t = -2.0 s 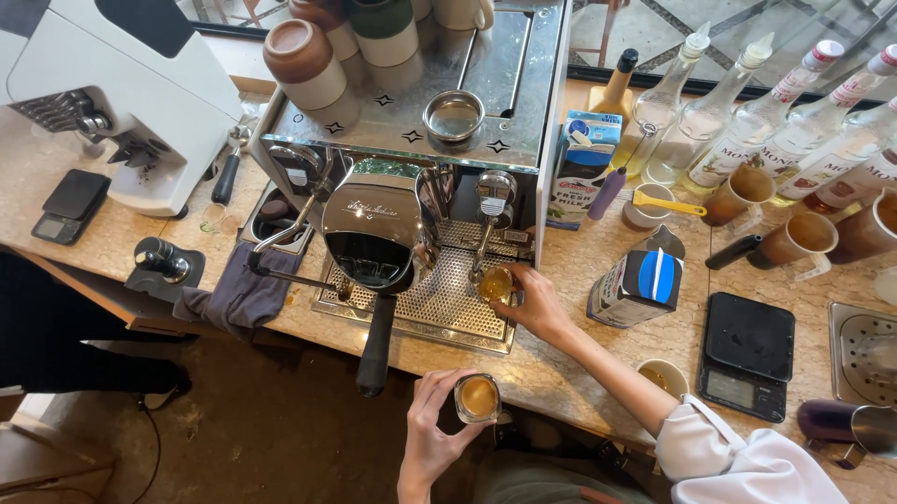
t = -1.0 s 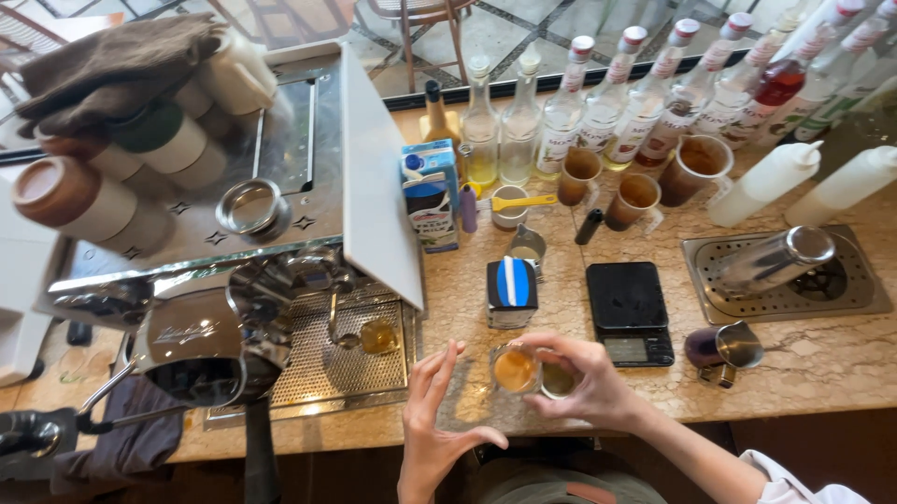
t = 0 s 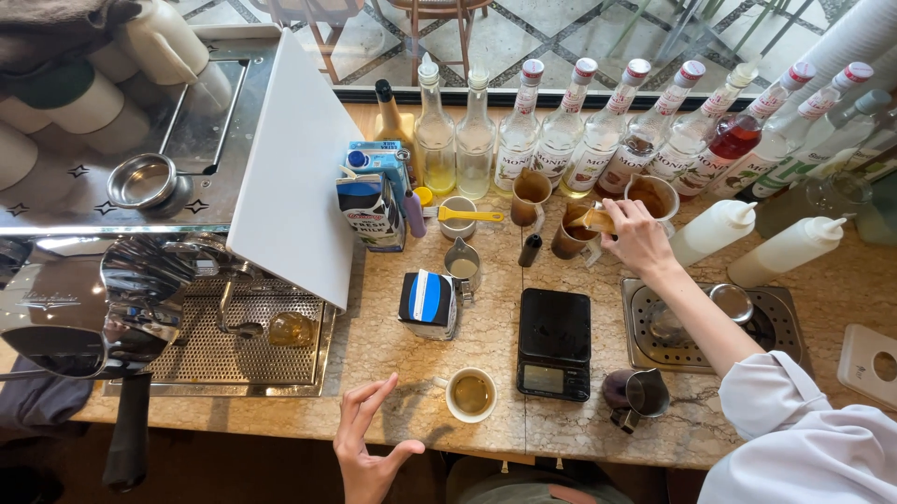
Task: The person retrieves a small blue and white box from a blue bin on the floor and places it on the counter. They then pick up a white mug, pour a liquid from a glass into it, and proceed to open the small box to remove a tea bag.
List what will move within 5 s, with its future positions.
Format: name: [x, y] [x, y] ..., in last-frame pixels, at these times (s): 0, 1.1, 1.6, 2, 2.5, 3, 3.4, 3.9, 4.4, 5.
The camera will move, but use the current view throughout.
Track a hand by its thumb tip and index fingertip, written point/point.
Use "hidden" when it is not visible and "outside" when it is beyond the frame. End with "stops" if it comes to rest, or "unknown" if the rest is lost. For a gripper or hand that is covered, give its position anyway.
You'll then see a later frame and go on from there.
shot glass of espresso with crema: [598, 218] [533, 317] [483, 335] [477, 332] hidden hidden hidden hidden [465, 337] [492, 337]
white mug: [469, 393] [469, 393] [474, 394] [468, 392] [398, 361] [379, 365] stops
left hand: [426, 443]/[392, 379] [441, 438]/[435, 396] [484, 431]/[465, 363] [476, 424]/[459, 366] [427, 386]/[384, 332] [423, 316]/[425, 299] [411, 306]/[423, 296] [428, 305]/[423, 294] [411, 298]/[413, 288] [316, 332]/[279, 340]
right hand: [607, 232]/[607, 197] [536, 338]/[545, 300] [486, 353]/[488, 327] [480, 358]/[483, 322] [429, 325]/[428, 268] [424, 317]/[417, 302] [429, 307]/[421, 298] [433, 299]/[428, 296] [471, 324]/[471, 291] [484, 359]/[491, 325]

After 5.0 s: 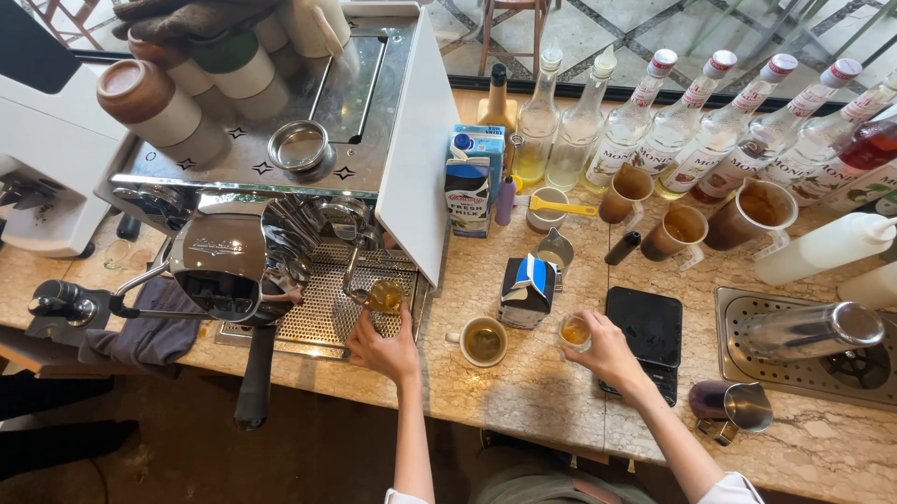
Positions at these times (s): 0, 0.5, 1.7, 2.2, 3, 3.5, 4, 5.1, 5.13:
shot glass of espresso with crema: [575, 332] [574, 368] [370, 324] stops
blue, black and white gable-top milk carton: [527, 290] [527, 290] [527, 290] [551, 285] [574, 304] [571, 309] [569, 305] [573, 317] [573, 317]
left hand: [404, 307]/[371, 311] [408, 325]/[372, 314] [398, 332]/[338, 321] [557, 288]/[552, 274] [575, 310]/[569, 311] [567, 304]/[562, 301] [559, 300]/[548, 281] [576, 329]/[560, 303] [575, 328]/[561, 304]
right hand: [564, 352]/[573, 319] [558, 394]/[563, 353] [543, 307]/[556, 291] [560, 292]/[560, 303] [583, 309]/[583, 308] [580, 311]/[580, 306] [577, 319]/[580, 285] [575, 325]/[564, 307] [575, 325]/[565, 308]

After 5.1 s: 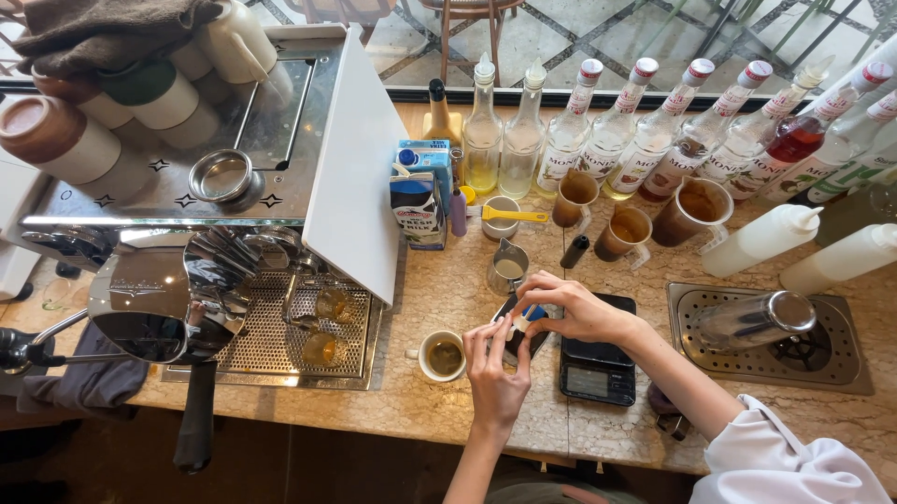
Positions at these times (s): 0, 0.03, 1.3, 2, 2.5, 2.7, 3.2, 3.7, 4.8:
blue, black and white gable-top milk carton: [524, 325] [524, 325] [517, 338] [517, 336] [517, 334] [520, 333] [519, 331] [520, 334] [507, 329]
left hand: [525, 338]/[508, 313] [525, 337]/[509, 314] [516, 347]/[508, 332] [511, 334]/[504, 344] [515, 337]/[510, 343] [515, 335]/[509, 342] [516, 337]/[512, 326] [515, 335]/[511, 336] [521, 357]/[476, 306]
right hand: [524, 334]/[512, 317] [523, 334]/[513, 318] [530, 346]/[532, 340] [524, 338]/[530, 344] [521, 337]/[530, 346] [524, 335]/[533, 346] [528, 345]/[533, 336] [527, 332]/[528, 333] [512, 348]/[486, 303]

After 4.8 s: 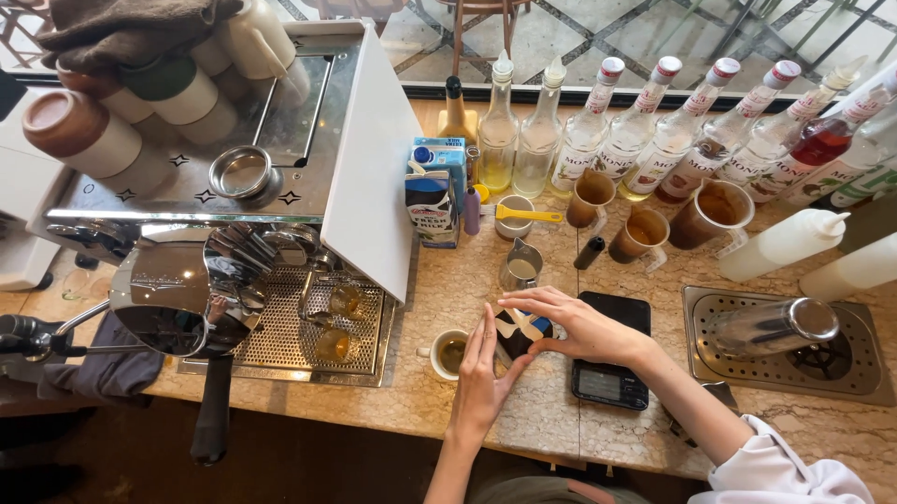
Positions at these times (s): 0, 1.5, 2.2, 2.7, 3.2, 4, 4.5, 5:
blue, black and white gable-top milk carton: [520, 332] [529, 336] [522, 345] [523, 345] [527, 350] [525, 350] [527, 362] [513, 357]
left hand: [534, 360]/[489, 307] [533, 347]/[516, 313] [523, 354]/[507, 337] [525, 350]/[514, 351] [520, 365]/[531, 352] [526, 363]/[525, 353] [525, 360]/[524, 353] [512, 363]/[510, 356]
right hand: [525, 351]/[500, 305] [542, 346]/[549, 311] [534, 348]/[542, 349] [541, 353]/[545, 362] [539, 358]/[549, 372] [550, 340]/[543, 332] [527, 341]/[521, 344] [524, 340]/[516, 344]

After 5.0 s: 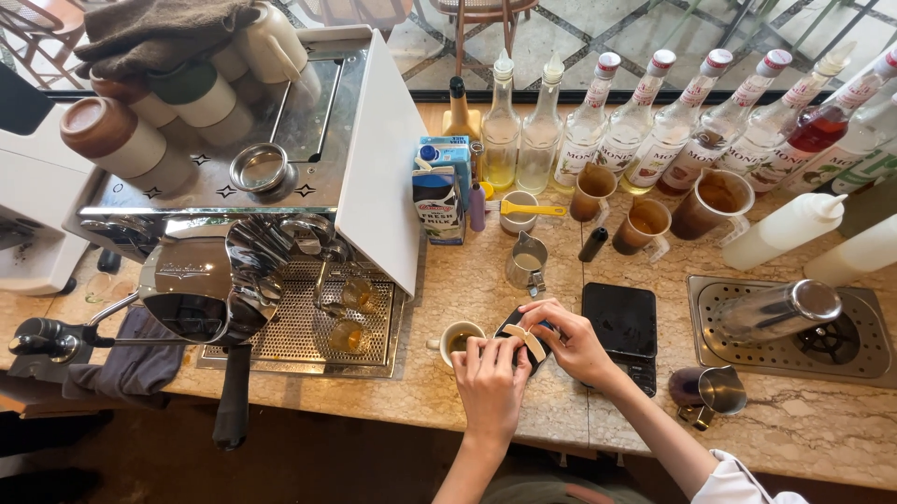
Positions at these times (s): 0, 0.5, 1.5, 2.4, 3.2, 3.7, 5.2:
left hand: [521, 347]/[518, 341] [532, 355]/[525, 328] [537, 369]/[524, 332] [517, 339]/[529, 337] [524, 344]/[526, 329] [527, 332]/[526, 312] [536, 341]/[533, 330]
right hand: [532, 325]/[524, 329] [534, 350]/[552, 337] [548, 335]/[549, 343] [533, 320]/[535, 323] [534, 310]/[532, 317] [539, 323]/[551, 312] [540, 336]/[543, 345]

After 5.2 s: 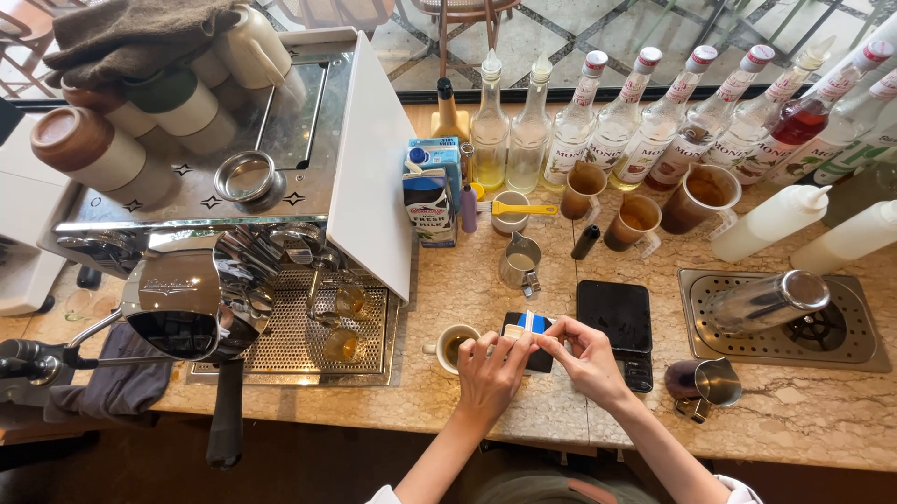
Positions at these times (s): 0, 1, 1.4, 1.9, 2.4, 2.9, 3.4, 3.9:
blue, black and white gable-top milk carton: [527, 339] [538, 340] [538, 331] stops
left hand: [534, 345]/[530, 334] [440, 329]/[435, 341] [517, 323]/[508, 311] [542, 336]/[536, 329] [542, 328]/[538, 326] [539, 333]/[544, 325] [542, 337]/[547, 326] [536, 334]/[551, 321]
right hand: [537, 340]/[541, 349] [568, 331]/[577, 345] [549, 329]/[556, 337] [550, 333]/[549, 329] [551, 327]/[551, 327] [550, 324]/[548, 325] stops

